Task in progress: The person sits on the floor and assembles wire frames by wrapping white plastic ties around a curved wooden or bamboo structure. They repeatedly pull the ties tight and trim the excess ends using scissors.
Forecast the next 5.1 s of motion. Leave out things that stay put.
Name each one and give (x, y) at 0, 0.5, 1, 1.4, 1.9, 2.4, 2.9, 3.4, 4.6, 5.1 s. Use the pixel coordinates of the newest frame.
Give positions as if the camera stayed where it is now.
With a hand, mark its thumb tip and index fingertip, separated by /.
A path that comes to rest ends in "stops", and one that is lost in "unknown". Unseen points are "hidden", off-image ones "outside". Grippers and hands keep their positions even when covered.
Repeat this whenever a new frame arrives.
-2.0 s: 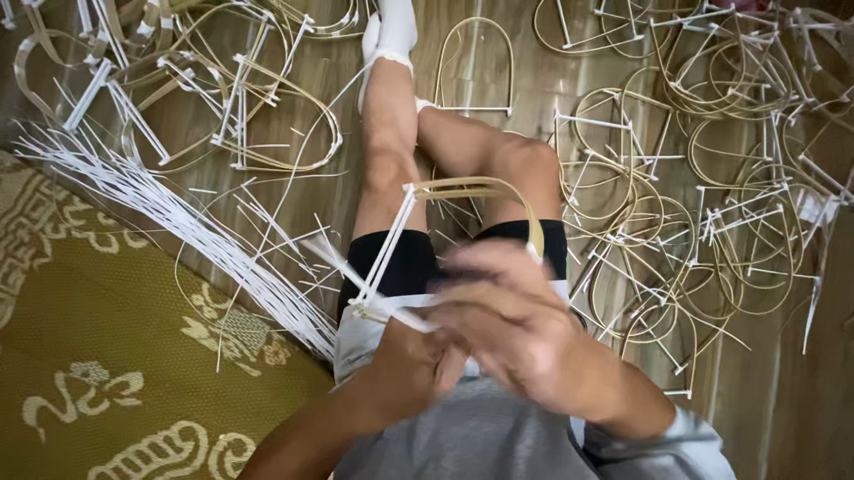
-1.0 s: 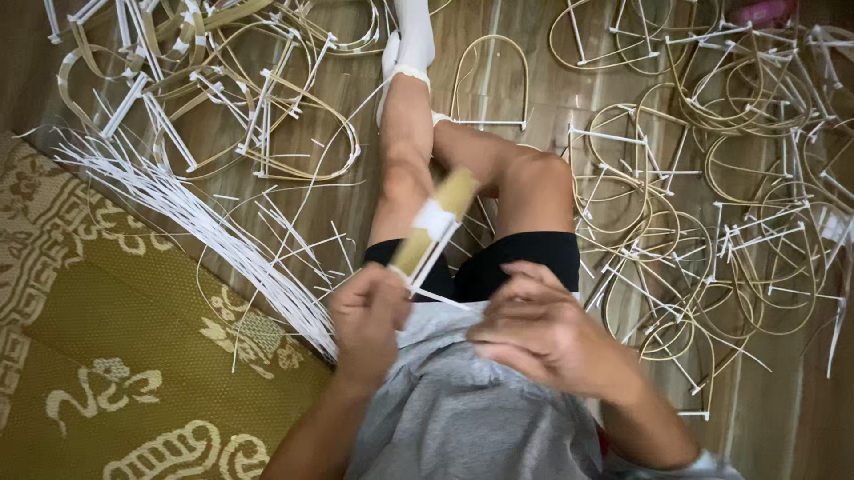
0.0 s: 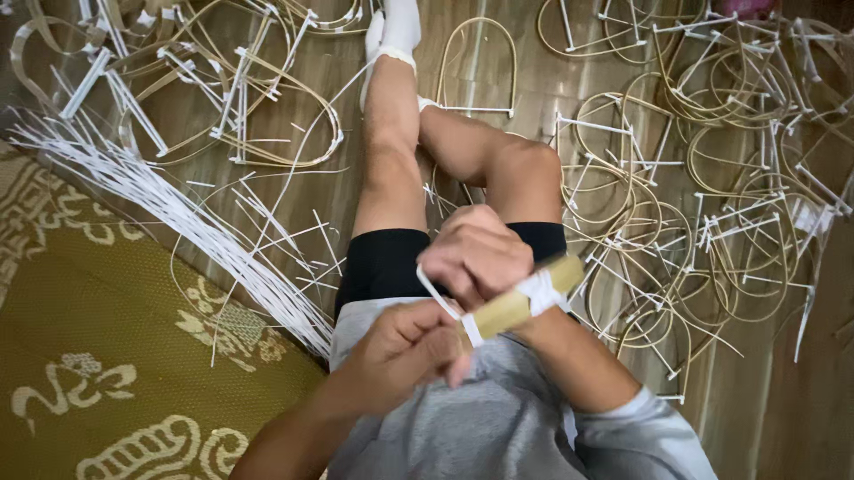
U-shaped bamboo frame with white crossbars: (510, 307) (435, 227) (401, 206) (403, 209) (468, 238) (429, 221) (473, 252) (505, 288) (450, 255) (412, 262)
white plastic tie: (434, 291) (494, 359) (486, 325) (491, 324) (483, 321) (459, 304) (451, 303) (440, 300) (429, 291) (391, 304)
left hand: (453, 336)/(465, 355) (452, 309)/(457, 301) (451, 289)/(440, 294) (458, 293)/(445, 299) (442, 296)/(440, 311) (406, 266)/(399, 288) (447, 317)/(439, 326) (450, 325)/(467, 351) (408, 289)/(426, 311) (375, 300)/(394, 326)
right hand: (428, 269)/(434, 263) (466, 352)/(460, 331) (486, 355)/(480, 340) (491, 369)/(486, 347) (481, 328)/(475, 316) (505, 351)/(495, 311) (468, 287)/(463, 283) (422, 297)/(427, 277) (457, 342)/(452, 330) (409, 329)/(410, 322)

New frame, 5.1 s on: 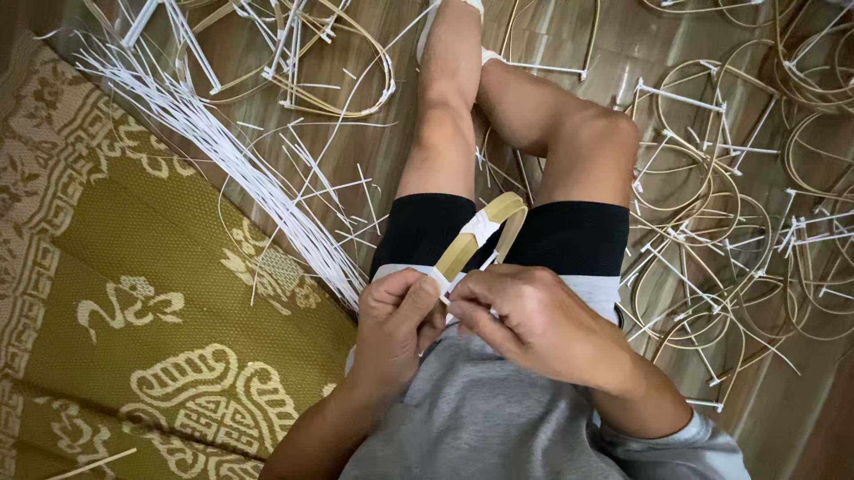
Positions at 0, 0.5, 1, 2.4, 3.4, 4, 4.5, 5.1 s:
U-shaped bamboo frame with white crossbars: (474, 243) (473, 239) (425, 208) (412, 350) (405, 347) stops
white plastic tie: (444, 284) (444, 279) hidden (483, 286) (484, 290) stops
left hand: (428, 276)/(443, 306) (444, 289)/(439, 279) (296, 176)/(313, 180) (471, 316)/(472, 310) (476, 310)/(478, 288) (475, 318)/(478, 300) (476, 317)/(475, 301) (475, 315)/(469, 310)
right hand: (462, 315)/(463, 306) (463, 286)/(464, 291) (546, 276)/(537, 258) (496, 294)/(481, 277) (489, 298)/(470, 270) stops

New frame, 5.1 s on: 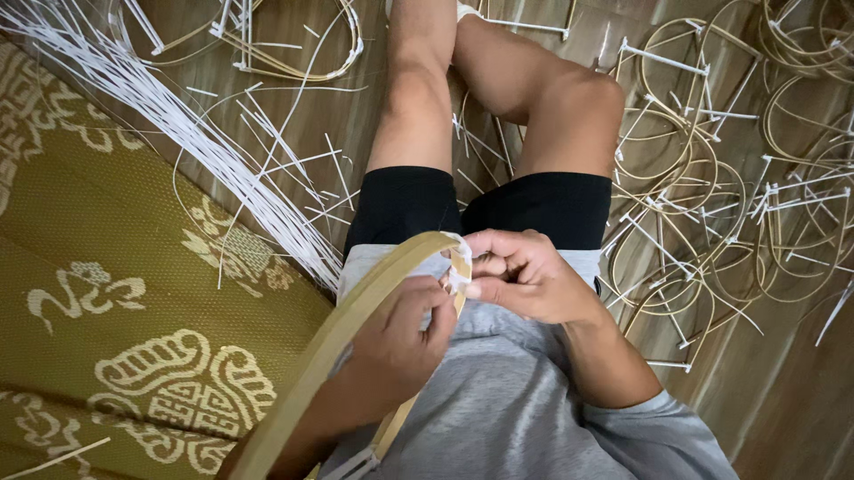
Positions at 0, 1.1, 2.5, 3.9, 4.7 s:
U-shaped bamboo frame with white crossbars: (367, 340) (369, 350) (387, 352) (376, 286) (478, 259)
white plastic tie: (455, 281) (463, 292) (466, 291) (493, 216) (499, 175)
left hand: (451, 304)/(443, 301) (454, 310)/(449, 295) (448, 277)/(443, 266) (353, 249)/(341, 240) (399, 234)/(414, 242)
right hand: (469, 289)/(448, 253) (475, 298)/(454, 250) (477, 295)/(449, 233) (497, 230)/(498, 153) (514, 180)/(506, 167)

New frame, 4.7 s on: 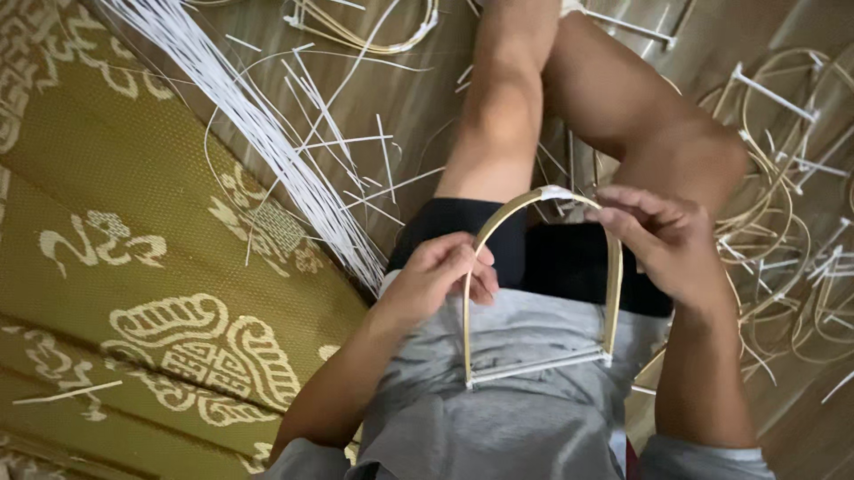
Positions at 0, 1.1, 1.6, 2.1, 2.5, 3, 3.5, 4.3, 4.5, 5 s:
U-shaped bamboo frame with white crossbars: (540, 287) (522, 266) (522, 266) (522, 266) (522, 266) (522, 266) (522, 266) (522, 266) (514, 260) (588, 259)
white plastic tie: hidden (314, 262) (436, 242) (501, 311) (500, 264) (466, 250) (566, 321) (649, 363) (591, 309) (605, 333)
left hand: (464, 247)/(478, 257) (289, 248)/(291, 254) (415, 247)/(412, 260) (508, 311)/(509, 308) (272, 211)/(292, 225) (280, 199)/(274, 206) (528, 298)/(527, 297) (472, 227)/(460, 208) (470, 206)/(458, 189) (546, 347)/(550, 350)
right hand: (607, 215)/(599, 194) (564, 265)/(567, 214) (571, 314)/(552, 296) (541, 339)/(544, 295) (722, 342)/(708, 319) (790, 324)/(808, 304) (594, 351)/(584, 332) (596, 344)/(594, 338) (607, 325)/(605, 328) (635, 356)/(612, 314)

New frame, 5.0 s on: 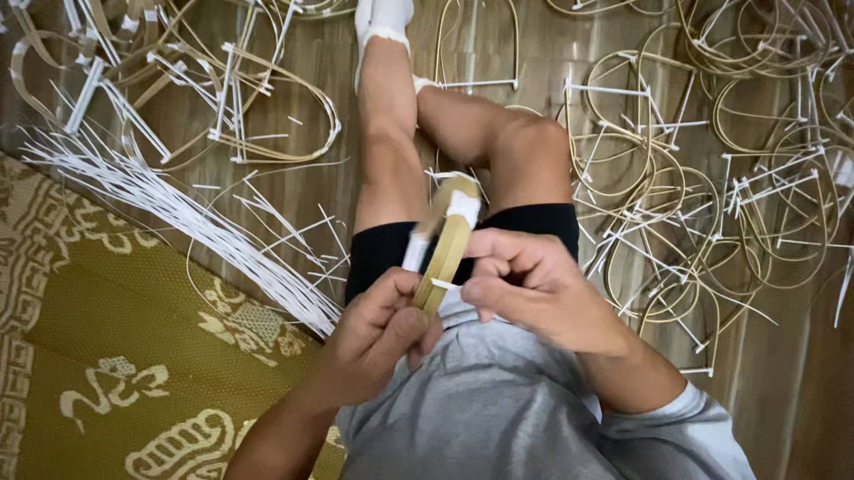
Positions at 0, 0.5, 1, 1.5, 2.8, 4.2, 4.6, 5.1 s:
U-shaped bamboo frame with white crossbars: (443, 247) (416, 244) (370, 247) (412, 256) (459, 264) (464, 260) stops
white plastic tie: (448, 285) (414, 283) (505, 309) (509, 306) (467, 312) (479, 313) (473, 321) (474, 321)
left hand: (419, 314)/(432, 319) (390, 282)/(406, 292) (331, 244)/(352, 249) (384, 287)/(401, 304) (427, 307)/(435, 322) (437, 309)/(439, 328) (431, 316)/(435, 335) (435, 314)/(436, 337)
right hand: (472, 292)/(450, 271) (436, 281)/(417, 259) (395, 362)/(385, 346) (409, 360)/(413, 357) (478, 261)/(489, 255) (469, 322)/(475, 337) (462, 330)/(482, 345) (460, 330)/(482, 344)

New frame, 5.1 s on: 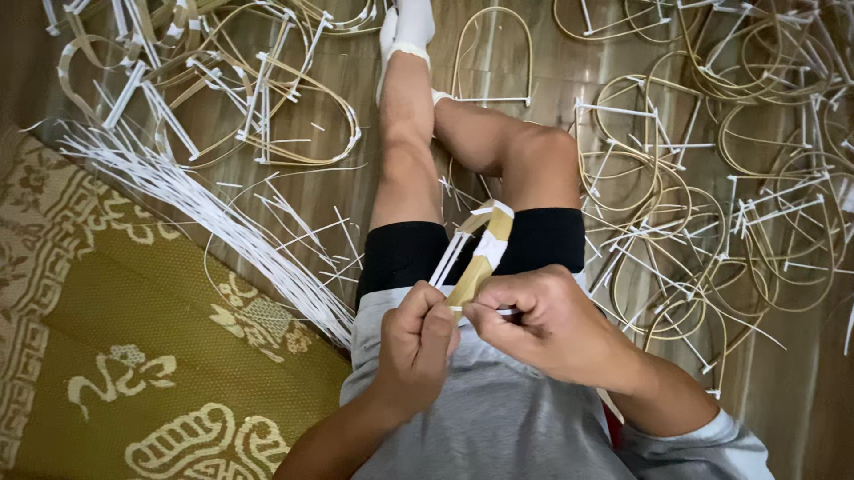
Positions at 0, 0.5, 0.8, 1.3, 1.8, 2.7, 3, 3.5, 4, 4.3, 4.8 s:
U-shaped bamboo frame with white crossbars: (476, 260) (466, 260) (525, 302) (500, 254) (454, 246) (486, 245) (486, 214) (482, 218) (461, 197) (369, 165) (468, 217)
white plastic tie: (483, 311) (456, 304) (470, 295) (442, 258) (451, 281) (400, 229) (424, 295) (429, 296) (435, 283) (514, 180) (496, 274)
left hand: (445, 306)/(445, 329) (425, 292)/(429, 318) (472, 324)/(467, 349) (452, 281)/(460, 299) (493, 304)/(488, 312) (483, 274)/(484, 282) (442, 242)/(450, 262) (441, 248)/(447, 268) (429, 228)/(438, 243) (337, 179)/(351, 198) (459, 250)/(455, 265)
right hand: (470, 316)/(490, 331) (480, 308)/(470, 308) (463, 271)/(455, 276) (467, 281)/(454, 255) (475, 311)/(457, 276) (443, 274)/(435, 275) (458, 307)/(468, 311) (462, 298)/(476, 296) (482, 284)/(483, 280) (655, 183)/(655, 172) (534, 277)/(536, 239)

